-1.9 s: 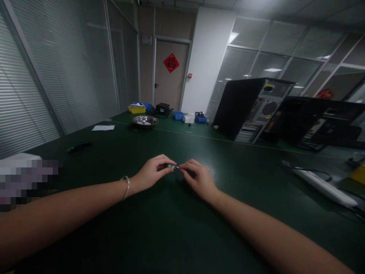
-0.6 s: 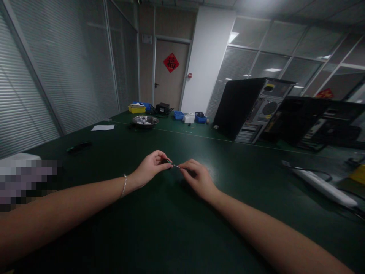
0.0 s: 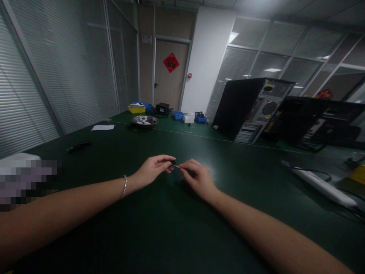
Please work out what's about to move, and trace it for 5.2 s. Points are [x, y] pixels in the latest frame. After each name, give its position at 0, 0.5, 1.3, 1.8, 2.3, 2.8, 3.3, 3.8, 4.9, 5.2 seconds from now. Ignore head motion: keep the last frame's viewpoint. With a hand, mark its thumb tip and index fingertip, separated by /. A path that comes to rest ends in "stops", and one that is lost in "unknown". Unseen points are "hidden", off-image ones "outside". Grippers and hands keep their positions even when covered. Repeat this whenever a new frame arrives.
small black plastic housing: hidden hidden hidden hidden hidden hidden [166, 159] hidden [174, 169] [174, 169]
left hand: [172, 164]/[176, 159] [171, 167]/[176, 163] [172, 166]/[177, 163] [172, 167]/[177, 164] [171, 166]/[176, 163] [172, 167]/[176, 164] [167, 159]/[165, 155] [171, 165]/[174, 160] [174, 170]/[175, 165] [175, 170]/[176, 165]

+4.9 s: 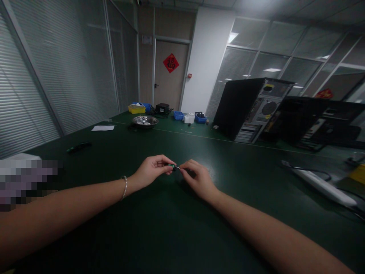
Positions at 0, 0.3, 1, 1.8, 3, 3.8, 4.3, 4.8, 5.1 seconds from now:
small green circuit board: [173, 167] [173, 167] [173, 166] hidden [178, 176] [179, 171] stops
small black plastic housing: [174, 169] [174, 169] [174, 169] hidden [172, 178] [171, 173] stops
left hand: [173, 170]/[175, 165] [174, 169]/[175, 164] [173, 169]/[174, 165] [173, 175]/[175, 176] [175, 188]/[175, 175] [173, 183]/[177, 169] stops
right hand: [183, 171]/[178, 170] [183, 171]/[178, 171] [182, 170]/[177, 170] [183, 168]/[179, 168] [182, 183]/[177, 174] [177, 178]/[177, 160] [177, 176]/[178, 161] stops

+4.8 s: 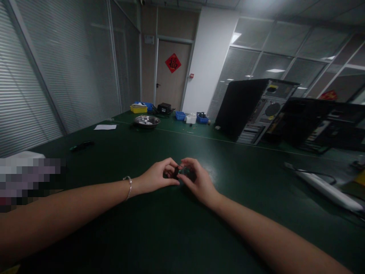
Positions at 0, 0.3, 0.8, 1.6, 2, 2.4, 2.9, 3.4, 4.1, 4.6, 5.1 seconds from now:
small green circuit board: [184, 172] [182, 172] [179, 171] [178, 172] [176, 171] [176, 171] [177, 169] [176, 169] [176, 173] [176, 169] [177, 167]
small black plastic housing: [176, 173] [176, 173] [176, 172] [176, 171] [176, 169] [177, 169] [179, 168] [177, 171] [177, 174] [177, 169] [178, 164]
left hand: [180, 185]/[181, 171] [179, 184]/[180, 171] [179, 184]/[181, 169] [179, 176]/[182, 168] [178, 175]/[182, 168] [177, 176]/[182, 167] [176, 170]/[182, 166] [178, 174]/[182, 169] [177, 178]/[183, 170] [176, 171]/[180, 167] [176, 171]/[180, 163]
right hand: [181, 177]/[182, 162] [180, 176]/[182, 165] [180, 176]/[181, 167] [183, 173]/[180, 169] [185, 173]/[181, 171] [187, 168]/[183, 173] [183, 172]/[181, 174] [184, 173]/[182, 176] [183, 175]/[182, 181] [183, 174]/[185, 181] [184, 172]/[184, 179]

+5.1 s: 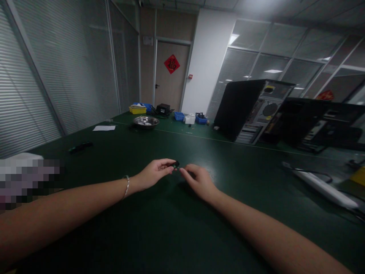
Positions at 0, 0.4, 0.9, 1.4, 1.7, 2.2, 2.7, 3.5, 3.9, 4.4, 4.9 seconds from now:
small black plastic housing: [176, 164] [176, 169] [175, 170] hidden hidden hidden hidden [172, 163] [169, 161] [173, 160] [174, 165]
left hand: [174, 170]/[178, 163] [174, 172]/[179, 169] [175, 174]/[178, 171] [176, 171]/[181, 167] [175, 169]/[181, 166] [175, 173]/[180, 168] [174, 173]/[180, 169] [172, 166]/[172, 161] [172, 167]/[176, 160] [173, 167]/[177, 158] [174, 171]/[180, 169]

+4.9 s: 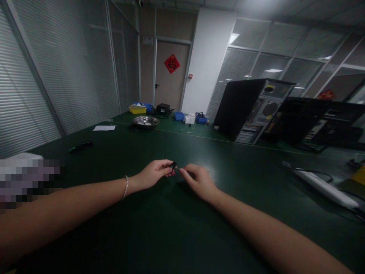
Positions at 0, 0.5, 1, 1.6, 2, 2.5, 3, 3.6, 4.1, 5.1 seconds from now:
small black plastic housing: [173, 164] [176, 168] [176, 168] [176, 168] [169, 166] [176, 165] [176, 168] [176, 173] [173, 172] hidden
left hand: [174, 170]/[180, 169] [175, 170]/[182, 165] [175, 172]/[182, 168] [174, 171]/[178, 165] [173, 170]/[171, 164] [175, 171]/[177, 165] [174, 171]/[180, 166] [174, 173]/[180, 170] [173, 168]/[179, 168] [177, 184]/[174, 175]

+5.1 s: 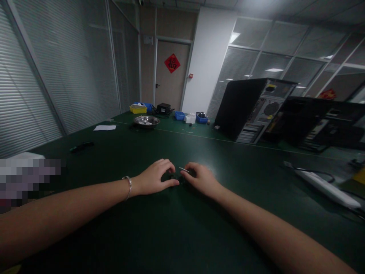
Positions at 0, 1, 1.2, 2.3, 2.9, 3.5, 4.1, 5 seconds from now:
small green circuit board: hidden [180, 175] [179, 172] [174, 170] [172, 170] [175, 173] stops
small thin metal screwdriver: [183, 169] [181, 174] hidden hidden [177, 180] [182, 179] [181, 171] [181, 171]
left hand: [179, 183]/[176, 175] [173, 176]/[175, 164] [174, 178]/[176, 166] [173, 175]/[179, 164] [172, 173]/[179, 165] [177, 174]/[181, 168] [177, 170]/[181, 168] [178, 175]/[185, 171]
right hand: [182, 173]/[184, 175] [180, 178]/[182, 173] [181, 177]/[181, 171] [182, 176]/[176, 170] [182, 181]/[173, 173] [183, 182]/[174, 176] [184, 173]/[182, 178] [183, 173]/[183, 180]

